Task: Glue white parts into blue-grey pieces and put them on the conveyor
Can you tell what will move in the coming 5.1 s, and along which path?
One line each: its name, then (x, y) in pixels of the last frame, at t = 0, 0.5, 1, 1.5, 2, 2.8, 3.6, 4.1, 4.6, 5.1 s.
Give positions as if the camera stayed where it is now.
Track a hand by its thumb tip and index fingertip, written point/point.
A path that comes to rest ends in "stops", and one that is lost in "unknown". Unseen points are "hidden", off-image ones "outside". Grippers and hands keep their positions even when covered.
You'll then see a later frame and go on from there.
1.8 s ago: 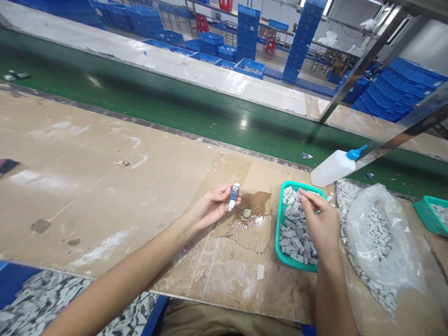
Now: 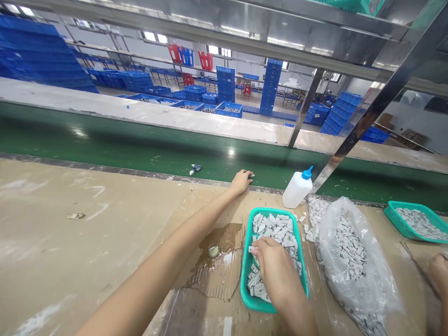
blue-grey piece with white tip: (251, 176) (229, 187) (171, 219) (142, 230) (143, 236) (145, 242) (150, 236) (171, 240) (174, 248) (179, 246)
small white part: (253, 250) (254, 245) (237, 247) (216, 253) (214, 249) (209, 253) (205, 251) (210, 238) (204, 243) (206, 241)
left hand: (252, 180)/(253, 175) (232, 190)/(235, 189) (203, 214)/(208, 207) (198, 216)/(198, 210) (198, 217)/(199, 216) (194, 212)/(202, 209) (200, 224)/(199, 217) (205, 245)/(203, 233) (205, 254)/(203, 244) (208, 254)/(208, 242)
right hand: (259, 248)/(250, 255) (262, 250)/(248, 241) (234, 254)/(234, 242) (212, 259)/(215, 250) (215, 256)/(216, 245) (211, 258)/(210, 254) (211, 255)/(206, 251) (219, 243)/(209, 235) (220, 245)/(199, 240) (220, 248)/(199, 241)

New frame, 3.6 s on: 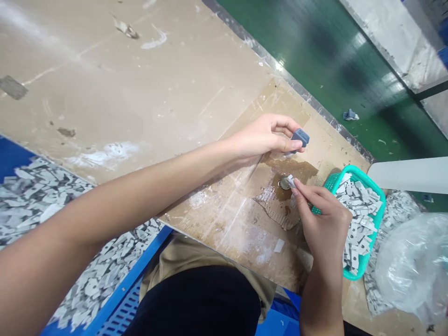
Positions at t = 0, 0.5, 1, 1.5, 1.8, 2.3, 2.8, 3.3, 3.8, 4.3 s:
blue-grey piece with white tip: (300, 138) (317, 167) (325, 184) (327, 184) (322, 187) (313, 176) (314, 66) (280, 19) outside outside
blue-grey piece with white tip: (351, 116) (351, 116) (351, 116) (351, 116) (351, 116) (351, 116) (351, 116) (351, 116) (357, 48) (298, 195)
small white part: (290, 181) (331, 182) (321, 184) (316, 179) (311, 179) hidden hidden hidden hidden hidden
small white part: hidden hidden hidden hidden hidden hidden hidden (329, 196) (382, 202) (366, 206)
left hand: (303, 149)/(305, 137) (305, 180)/(310, 164) (317, 197)/(316, 183) (313, 195)/(315, 182) (309, 195)/(306, 180) (307, 174)/(306, 160) (315, 76)/(311, 56) (282, 36)/(279, 20) (307, 68)/(309, 50) (314, 144)/(310, 128)
right hand: (298, 190)/(291, 181) (336, 195)/(344, 183) (334, 197)/(338, 184) (324, 196)/(320, 179) (324, 198)/(308, 183) (392, 209)/(381, 187) (342, 210)/(339, 197) (333, 202)/(322, 196) (400, 208)/(363, 186) (371, 210)/(354, 196)

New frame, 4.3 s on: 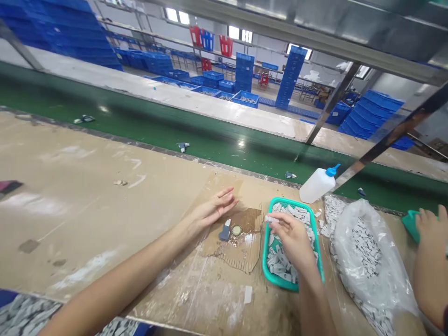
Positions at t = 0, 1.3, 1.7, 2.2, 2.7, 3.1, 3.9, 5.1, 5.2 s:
blue-grey piece with white tip: (225, 231) (207, 211) (217, 205) (216, 207) (214, 207) (216, 206) (208, 209) (211, 212) (212, 212)
small white part: (271, 218) (246, 238) (251, 225) (241, 223) (240, 225) (237, 224) (233, 227) (235, 222) (236, 222)
left hand: (236, 197)/(233, 189) (204, 207)/(216, 206) (215, 199)/(225, 200) (217, 204)/(224, 203) (217, 207)/(221, 207) (218, 211)/(220, 205) (214, 208)/(221, 208) (213, 206)/(223, 202) (214, 208)/(222, 203)
right hand: (269, 219)/(266, 216) (252, 240)/(245, 239) (253, 227)/(250, 228) (245, 226)/(242, 223) (243, 228)/(241, 224) (240, 230)/(237, 226) (239, 233)/(232, 230) (244, 228)/(236, 221) (244, 227)/(236, 220)

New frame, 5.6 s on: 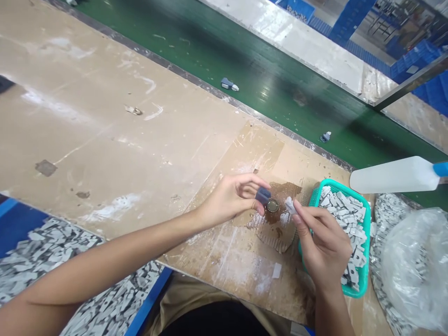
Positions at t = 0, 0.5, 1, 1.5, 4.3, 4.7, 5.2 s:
blue-grey piece with white tip: (262, 197) (267, 210) (267, 210) (258, 200) hidden hidden hidden
blue-grey piece with white tip: (229, 85) (229, 85) (229, 85) (229, 85) (327, 193) (299, 94) (290, 96)
blue-grey piece with white tip: (326, 136) (326, 136) (326, 136) (326, 136) (248, 81) (231, 94) (211, 138)
small white part: (290, 204) (274, 211) (271, 205) (263, 189) hidden hidden hidden
left hand: (267, 209)/(270, 190) (269, 222)/(278, 206) (268, 217)/(279, 195) (267, 193)/(267, 190) (249, 81)/(249, 83) (235, 98)/(232, 100) (215, 141)/(211, 142)
right hand: (297, 218)/(295, 203) (290, 226)/(281, 212) (280, 226)/(270, 208) (304, 216)/(307, 190) (304, 193)/(303, 190) (287, 109)/(290, 104) (330, 166)/(320, 161)

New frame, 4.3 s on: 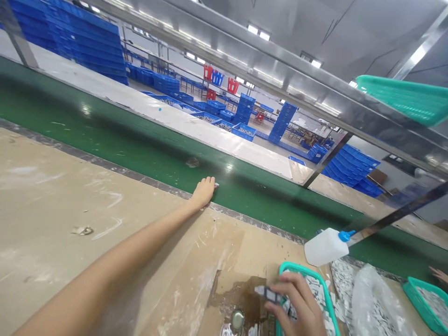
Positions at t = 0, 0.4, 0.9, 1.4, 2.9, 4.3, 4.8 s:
blue-grey piece with white tip: (270, 295) (250, 201) (241, 216) (241, 216) (218, 195) outside (385, 249)
blue-grey piece with white tip: (215, 185) (202, 202) (177, 246) (177, 246) (166, 259) stops
left hand: (216, 186)/(216, 187) (205, 206)/(201, 207) (181, 250)/(176, 250) (181, 248)/(175, 250) (224, 200)/(219, 192) outside outside/(445, 77)
right hand: (270, 290)/(268, 285) (246, 204)/(247, 200) (286, 249)/(278, 245) (294, 323)/(286, 321) (304, 303)/(295, 300) unknown

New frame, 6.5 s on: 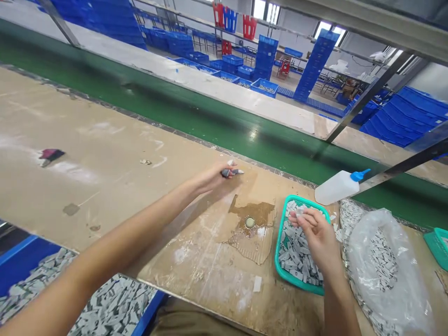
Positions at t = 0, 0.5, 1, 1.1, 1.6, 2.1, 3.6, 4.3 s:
blue-grey piece with white tip: (225, 173) (237, 191) (231, 189) (232, 191) (237, 197) (238, 203) (244, 218) (247, 168)
small white part: (293, 217) (259, 215) (250, 219) (248, 219) (247, 219) (250, 215) (248, 217) hidden
left hand: (237, 169)/(238, 168) (236, 196)/(236, 190) (231, 190)/(234, 187) (232, 191)/(236, 188) (236, 200)/(240, 192) (241, 208)/(239, 201) (243, 223)/(248, 212) (248, 170)/(248, 162)
right hand: (297, 215)/(296, 213) (259, 220)/(258, 216) (254, 225)/(250, 220) (253, 225)/(248, 220) (251, 226)/(247, 220) (256, 222)/(249, 213) (257, 226)/(251, 209) (301, 223)/(297, 217)

